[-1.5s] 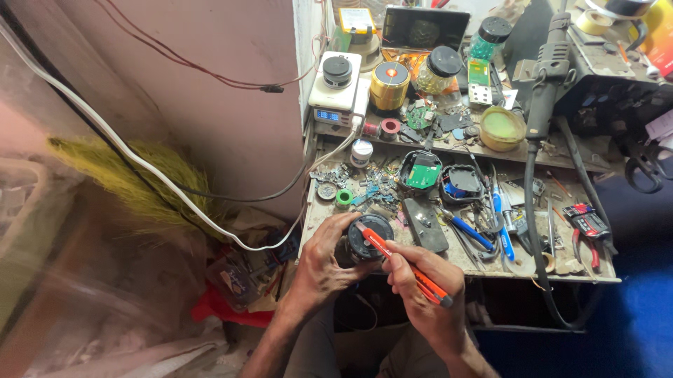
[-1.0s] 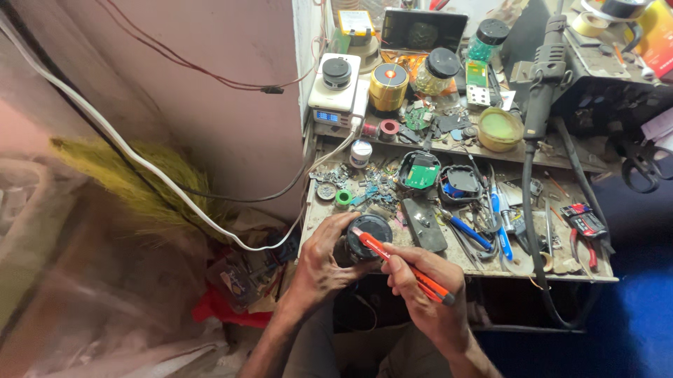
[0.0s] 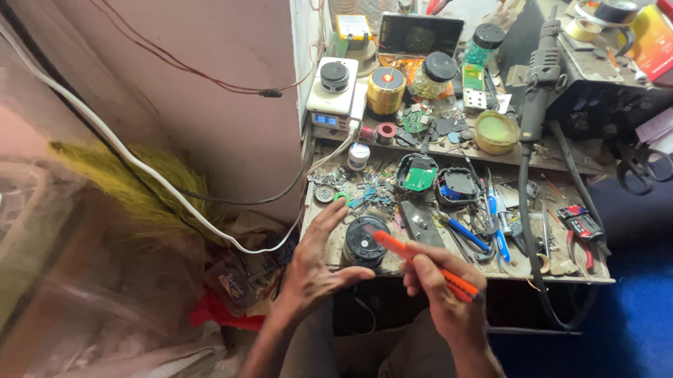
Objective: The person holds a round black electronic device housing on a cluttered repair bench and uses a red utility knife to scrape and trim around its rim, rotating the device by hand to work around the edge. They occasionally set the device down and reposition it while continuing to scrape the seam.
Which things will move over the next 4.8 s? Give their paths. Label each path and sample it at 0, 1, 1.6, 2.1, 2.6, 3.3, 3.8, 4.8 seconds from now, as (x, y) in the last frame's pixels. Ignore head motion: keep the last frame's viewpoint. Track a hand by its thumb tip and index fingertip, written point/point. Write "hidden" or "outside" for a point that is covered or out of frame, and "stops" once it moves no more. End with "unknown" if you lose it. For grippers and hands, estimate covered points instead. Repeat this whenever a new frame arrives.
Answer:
orange-red utility knife: (425, 264) (413, 260) (409, 261) (405, 265) (409, 260) stops
left hand: (371, 275)/(345, 211) (375, 275)/(334, 219) (380, 265)/(335, 210) (378, 267)/(328, 208) stops
right hand: (420, 262)/(408, 248) (408, 257)/(400, 241) (400, 257)/(393, 240) stops

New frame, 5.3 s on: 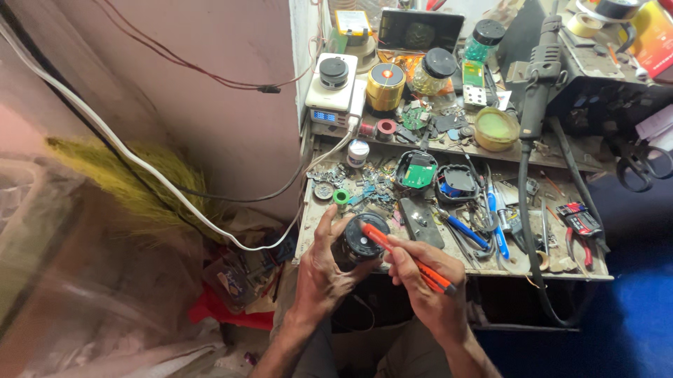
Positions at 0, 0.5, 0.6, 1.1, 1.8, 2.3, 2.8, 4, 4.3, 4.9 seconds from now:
orange-red utility knife: (408, 258) (407, 259) (407, 258) (407, 256) (409, 254) (409, 254) (410, 253) (410, 315) (444, 278) (446, 271)
left hand: (378, 263)/(330, 205) (378, 264)/(330, 205) (377, 264)/(330, 205) (377, 263)/(330, 204) (376, 263)/(330, 204) (377, 262)/(330, 204) (376, 264)/(329, 205) (341, 288)/(343, 289) (336, 274)/(325, 276) (368, 267)/(340, 189)
right hand: (399, 253)/(388, 239) (397, 254)/(389, 241) (398, 255)/(389, 240) (398, 253)/(388, 239) (399, 252)/(390, 238) (398, 252)/(389, 238) (397, 252)/(388, 238) (408, 313)/(394, 298) (444, 275)/(433, 259) (443, 267)/(435, 251)

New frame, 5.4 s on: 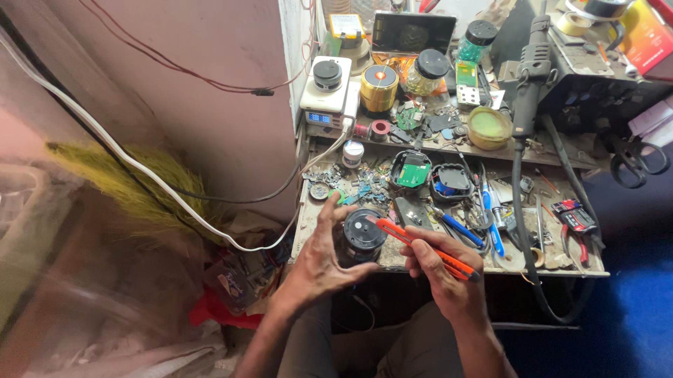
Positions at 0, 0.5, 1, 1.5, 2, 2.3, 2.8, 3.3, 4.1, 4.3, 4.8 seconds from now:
orange-red utility knife: (425, 248) (410, 251) (410, 252) (415, 251) (415, 248) (418, 248) (417, 246) (425, 245) (411, 229) (413, 229) (392, 217)
right hand: (420, 244)/(410, 230) (404, 245)/(395, 232) (404, 247)/(394, 234) (407, 247)/(397, 233) (406, 246)/(395, 234) (411, 243)/(399, 231) (406, 244)/(394, 233) (418, 239)/(405, 231) (395, 232)/(398, 214) (392, 228)/(396, 212) (370, 230)/(379, 208)

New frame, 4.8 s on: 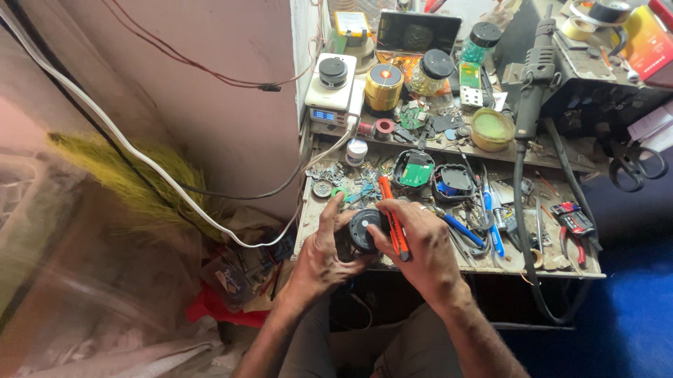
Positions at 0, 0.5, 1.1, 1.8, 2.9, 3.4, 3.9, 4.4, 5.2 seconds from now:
orange-red utility knife: (393, 216) (427, 239) (408, 259) stops
right hand: (371, 228)/(381, 206) (414, 240)/(408, 220) (400, 255)/(390, 239) stops

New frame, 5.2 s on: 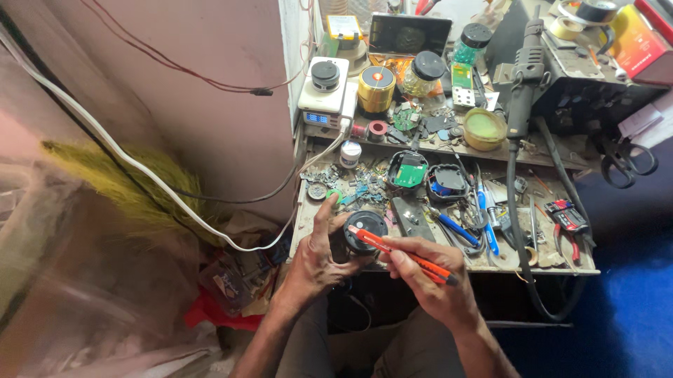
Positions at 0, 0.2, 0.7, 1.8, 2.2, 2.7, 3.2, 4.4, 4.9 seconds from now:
orange-red utility knife: (405, 255) (408, 243) (408, 244) (407, 251) (412, 244) (411, 245) (410, 245) (437, 256) (394, 336)
left hand: (368, 260)/(330, 193) (368, 259)/(331, 192) (368, 260)/(332, 190) (363, 270)/(333, 192) (363, 266)/(333, 191) (363, 269)/(333, 191) (362, 267)/(332, 191) (368, 270)/(331, 196) (337, 312)/(336, 315)
right hand: (399, 251)/(386, 238) (400, 244)/(389, 229) (399, 247)/(388, 232) (400, 248)/(389, 235) (403, 246)/(391, 232) (402, 246)/(390, 233) (401, 246)/(388, 233) (436, 259)/(420, 242) (391, 344)/(376, 325)

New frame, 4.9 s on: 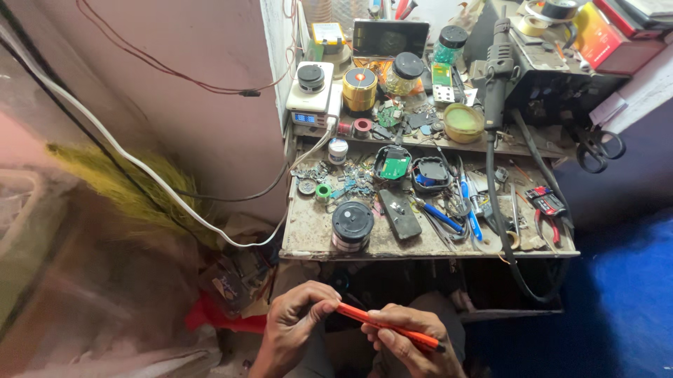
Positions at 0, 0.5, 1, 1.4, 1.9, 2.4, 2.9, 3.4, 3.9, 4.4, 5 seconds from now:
orange-red utility knife: (389, 327) (417, 317) (451, 315) (449, 315) (450, 310) (450, 286) (397, 231) (396, 238) (392, 241) stops
left hand: (332, 304)/(332, 308) (334, 301)/(323, 290) (377, 234)/(365, 203) (375, 237)/(359, 232) (371, 239)/(368, 223) (368, 245)/(324, 194) stops
right hand: (387, 334)/(371, 316) (422, 320)/(408, 302) (459, 317)/(445, 298) (459, 319)/(446, 299) (459, 314)/(445, 295) (455, 284)/(440, 266) (394, 231)/(383, 217) (392, 235)/(380, 223) (389, 235)/(379, 224) (388, 236)/(376, 224) (387, 238)/(375, 228)

